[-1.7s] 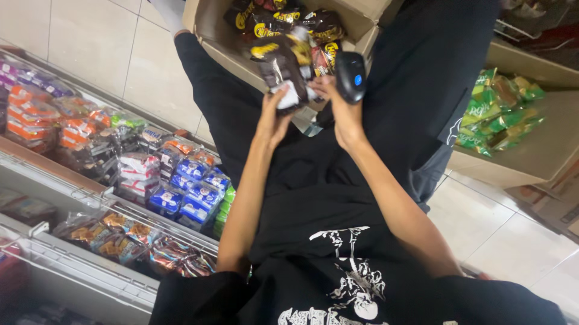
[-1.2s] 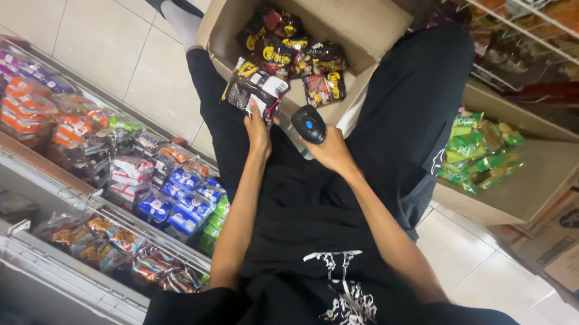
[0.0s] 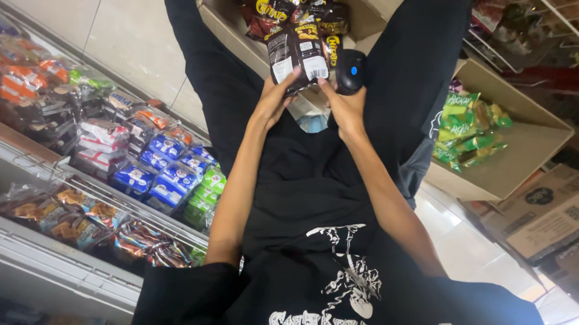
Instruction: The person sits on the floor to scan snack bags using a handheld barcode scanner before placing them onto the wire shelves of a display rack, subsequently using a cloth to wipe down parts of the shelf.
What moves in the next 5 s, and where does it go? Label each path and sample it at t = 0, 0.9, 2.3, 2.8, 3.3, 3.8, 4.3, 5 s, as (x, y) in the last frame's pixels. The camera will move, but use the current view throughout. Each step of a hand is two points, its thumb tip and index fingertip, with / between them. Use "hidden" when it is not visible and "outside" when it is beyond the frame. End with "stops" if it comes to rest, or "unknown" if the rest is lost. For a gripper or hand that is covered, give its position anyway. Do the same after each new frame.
black handheld barcode scanner: (350, 72) (321, 93) (350, 77) (354, 75) (368, 70) (386, 76) (486, 185) outside
dark brown Chitato chip bag: (298, 57) (269, 51) (304, 56) (307, 58) (306, 52) (334, 65) (414, 127) outside
left hand: (297, 70)/(300, 72) (289, 70)/(274, 58) (313, 88)/(307, 77) (316, 90)/(311, 79) (317, 86)/(309, 72) (318, 93)/(309, 62) (371, 151)/(375, 87) outside
right hand: (320, 81)/(332, 89) (310, 104)/(315, 105) (329, 80)/(338, 80) (329, 79)/(340, 81) (333, 76)/(353, 83) (349, 91)/(359, 82) (416, 193)/(455, 184) outside

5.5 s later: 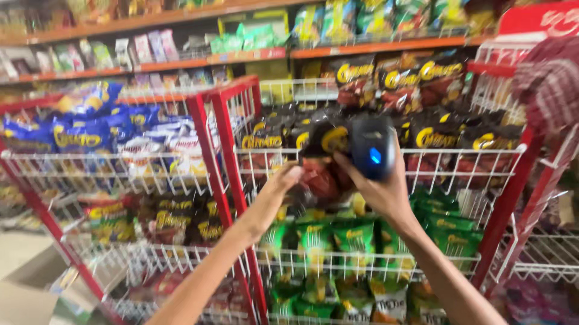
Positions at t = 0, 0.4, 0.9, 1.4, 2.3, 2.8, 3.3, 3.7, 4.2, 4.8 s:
black handheld barcode scanner: (372, 148) (357, 68) (352, 116) (355, 119) (356, 118) (353, 112) (317, 276) outside outside outside
dark brown Chitato chip bag: (324, 158) (311, 64) (317, 80) (315, 82) (317, 79) (315, 82) hidden hidden hidden hidden
left hand: (296, 171)/(307, 165) (306, 76)/(295, 70) (312, 97)/(304, 86) (305, 101)/(307, 84) (318, 103)/(320, 97) (325, 99)/(325, 88) (281, 208)/(282, 202) outside outside outside
right hand: (340, 159)/(360, 131) (354, 85)/(361, 64) (365, 126)/(365, 121) (369, 129)/(368, 123) (370, 128)/(369, 121) (368, 132)/(363, 106) (320, 262)/(326, 252) outside outside outside

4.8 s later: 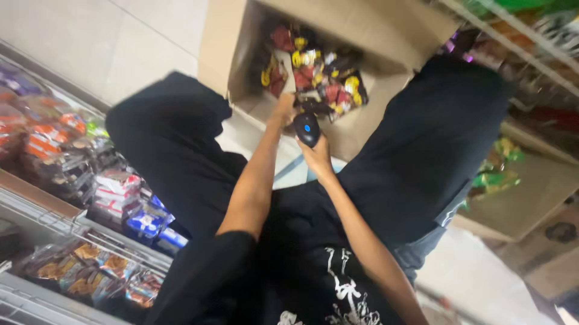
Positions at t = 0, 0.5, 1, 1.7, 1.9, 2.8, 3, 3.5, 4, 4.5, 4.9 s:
black handheld barcode scanner: (307, 130) (330, 115) (321, 129) (329, 115) (341, 115) (301, 123) (297, 124) (306, 123) (331, 117) stops
dark brown Chitato chip bag: (309, 99) (307, 106) (282, 111) (273, 104) (271, 85) (234, 62) (243, 63) (247, 69) (274, 88) (281, 94) (274, 96)
left hand: (298, 102)/(301, 96) (287, 98)/(282, 95) (249, 95)/(250, 98) (273, 96)/(270, 83) (266, 87)/(271, 80) (259, 86)/(232, 62) (267, 93)/(241, 64) (270, 95)/(243, 66) (290, 115)/(270, 80) (289, 123)/(277, 87) (284, 125)/(273, 92)
right hand: (296, 139)/(300, 133) (314, 116)/(318, 115) (327, 117)/(303, 106) (297, 127)/(303, 114) (316, 118)/(319, 107) (286, 131)/(293, 128) (284, 133)/(289, 131) (289, 128)/(297, 137) (310, 116)/(314, 113) (305, 121)/(311, 112) (299, 123)/(308, 118)

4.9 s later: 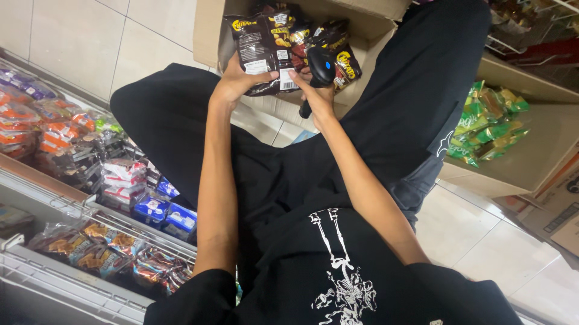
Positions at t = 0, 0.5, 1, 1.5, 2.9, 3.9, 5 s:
black handheld barcode scanner: (319, 69) (314, 71) (313, 71) (311, 71) (318, 66) (324, 60) (374, 51)
dark brown Chitato chip bag: (264, 52) (260, 49) (260, 51) (260, 50) (258, 40) (272, 39) (317, 48)
left hand: (275, 76)/(263, 48) (274, 74)/(264, 47) (275, 76)/(264, 49) (272, 75)/(265, 51) (268, 57)/(260, 43) (282, 66)/(271, 45) (278, 12)/(301, 10)
right hand: (291, 75)/(300, 73) (289, 77)/(297, 73) (292, 78)/(295, 75) (291, 75)/(293, 74) (299, 67)/(301, 69) (305, 63)/(307, 63) (335, 60)/(353, 37)

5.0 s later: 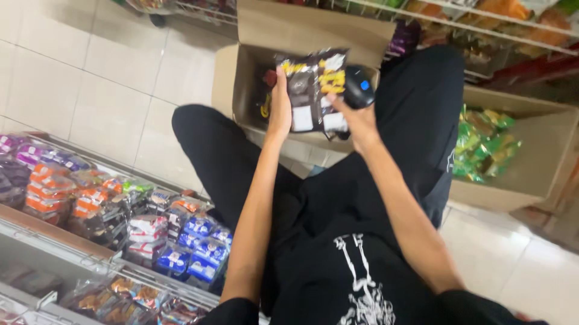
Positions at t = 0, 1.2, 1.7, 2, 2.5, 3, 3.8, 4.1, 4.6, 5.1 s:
black handheld barcode scanner: (358, 88) hidden hidden hidden hidden hidden (357, 108) (350, 106) (336, 111) (346, 107)
dark brown Chitato chip bag: hidden hidden hidden hidden hidden hidden (270, 101) (270, 101) (270, 100) (297, 91)

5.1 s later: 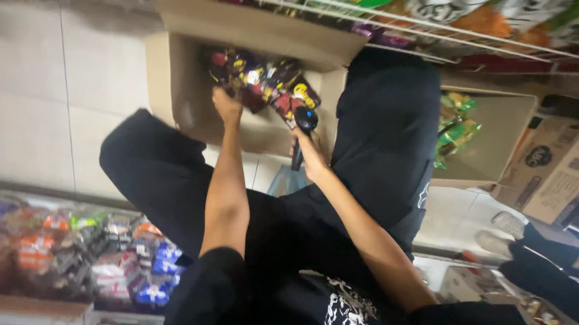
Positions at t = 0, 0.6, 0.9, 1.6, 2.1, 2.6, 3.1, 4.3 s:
black handheld barcode scanner: (305, 122) (311, 125) (280, 127) (333, 58) (272, 86) (262, 104) (269, 95) (323, 63)
dark brown Chitato chip bag: (246, 88) (280, 119) (258, 146) (268, 82) (146, 65) (164, 63) (175, 62) (268, 96)
left hand: (237, 86)/(229, 85) (276, 110)/(274, 96) (254, 132)/(244, 131) (261, 115)/(238, 77) (171, 79)/(170, 68) (191, 78)/(188, 63) (203, 87)/(197, 73) (273, 116)/(250, 83)
right hand: (293, 131)/(293, 135) (285, 140)/(301, 126) (261, 150)/(280, 126) (295, 74)/(303, 60) (256, 100)/(267, 95) (252, 120)/(260, 111) (258, 113)/(264, 103) (284, 77)/(303, 70)

